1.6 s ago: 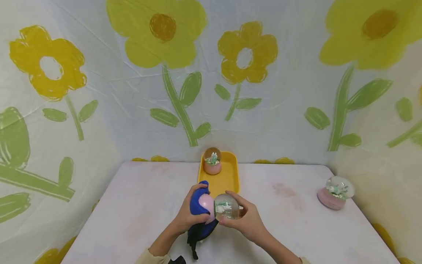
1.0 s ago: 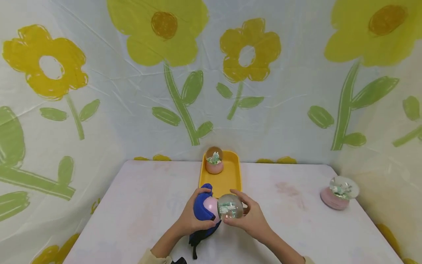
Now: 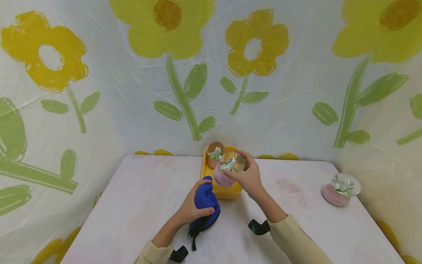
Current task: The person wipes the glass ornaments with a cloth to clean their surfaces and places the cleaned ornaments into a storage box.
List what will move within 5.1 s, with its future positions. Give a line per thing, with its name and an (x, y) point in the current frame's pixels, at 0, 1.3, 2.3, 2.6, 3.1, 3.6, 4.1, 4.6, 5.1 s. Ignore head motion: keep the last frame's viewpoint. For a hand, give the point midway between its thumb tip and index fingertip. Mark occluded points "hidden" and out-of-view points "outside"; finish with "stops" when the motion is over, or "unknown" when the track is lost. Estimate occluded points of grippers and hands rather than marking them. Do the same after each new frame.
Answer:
right hand: (237, 161) (234, 157) (236, 161) (244, 159) (308, 149) (377, 173) (367, 191) (352, 194) (347, 191)

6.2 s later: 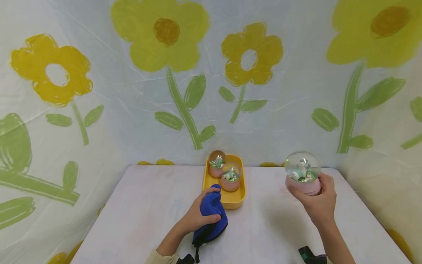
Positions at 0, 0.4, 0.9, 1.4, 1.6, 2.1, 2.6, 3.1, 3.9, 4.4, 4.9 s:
blue cleaning cloth: (212, 215) (216, 211) (213, 212) (212, 218) (215, 215) (216, 214) (208, 214) (204, 209) (211, 219) (208, 213) (205, 210)
snow globe with pink base: (303, 175) (263, 188) (234, 205) (226, 200) (230, 197) (228, 199) (223, 201) (222, 202) (227, 206) stops
left hand: (226, 201) (228, 195) (226, 191) (214, 187) (216, 189) (219, 184) (221, 192) (223, 195) (223, 193) (220, 191) (223, 197)
right hand: (306, 179) (271, 193) (245, 208) (244, 199) (247, 195) (245, 197) (240, 203) (239, 203) (243, 203) (235, 212) (242, 202)

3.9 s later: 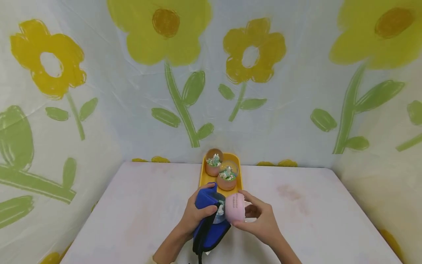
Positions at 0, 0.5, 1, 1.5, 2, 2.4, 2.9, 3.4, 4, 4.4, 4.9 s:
blue cleaning cloth: (209, 219) (206, 214) (203, 211) (205, 216) (208, 213) (204, 214) (202, 208) (204, 214) (206, 210) stops
left hand: (221, 193) (218, 191) (222, 198) (223, 199) (226, 204) (218, 193) (221, 200) (219, 193) (225, 205) (222, 198) (225, 208)
right hand: (241, 204) (234, 213) (240, 202) (238, 218) (243, 205) (232, 217) (240, 202) (233, 217) (242, 201) (234, 213) (243, 201)

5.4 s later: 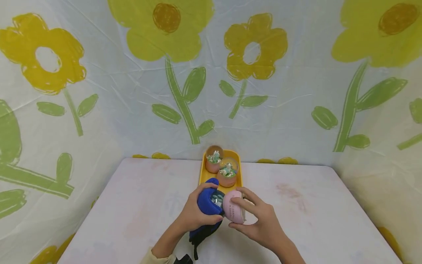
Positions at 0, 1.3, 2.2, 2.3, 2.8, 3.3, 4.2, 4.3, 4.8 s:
snow globe with pink base: (227, 205) (226, 201) (229, 202) (226, 205) (229, 207) (231, 211) (232, 208) (235, 209) (241, 208)
left hand: (226, 200) (219, 194) (225, 203) (226, 203) (227, 203) (226, 197) (227, 199) (226, 198) (225, 195)
right hand: (237, 212) (243, 197) (243, 199) (235, 208) (242, 197) (238, 210) (237, 206) (240, 202) (249, 204)

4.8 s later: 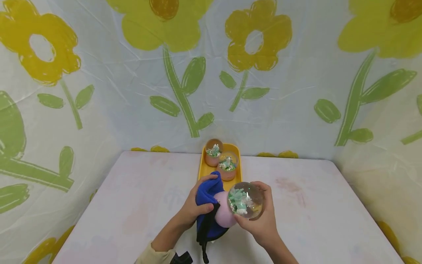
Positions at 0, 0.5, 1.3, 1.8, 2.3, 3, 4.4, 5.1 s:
blue cleaning cloth: (208, 208) (208, 208) (205, 211) (200, 218) (204, 212) (202, 216) (203, 208) (206, 205)
snow globe with pink base: (240, 203) (231, 203) (232, 208) (225, 218) (230, 211) (227, 211) (226, 201) (231, 203)
left hand: (224, 190) (223, 187) (226, 201) (220, 199) (224, 203) (222, 201) (220, 194) (226, 199)
right hand: (249, 199) (241, 200) (235, 209) (229, 225) (237, 208) (236, 211) (234, 204) (239, 198)

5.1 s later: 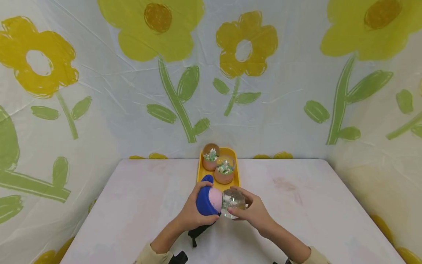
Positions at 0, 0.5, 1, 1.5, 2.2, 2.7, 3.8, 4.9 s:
blue cleaning cloth: (204, 205) (202, 207) (204, 209) (205, 209) (206, 210) (201, 208) (201, 215) (202, 219)
snow globe with pink base: (228, 202) (224, 201) (228, 203) (228, 205) (230, 209) (224, 208) (221, 210) (222, 215)
left hand: (222, 199) (219, 196) (222, 201) (223, 200) (226, 210) (220, 206) (218, 197) (219, 200)
right hand: (235, 198) (230, 209) (234, 202) (237, 203) (239, 206) (232, 208) (229, 221) (229, 223)

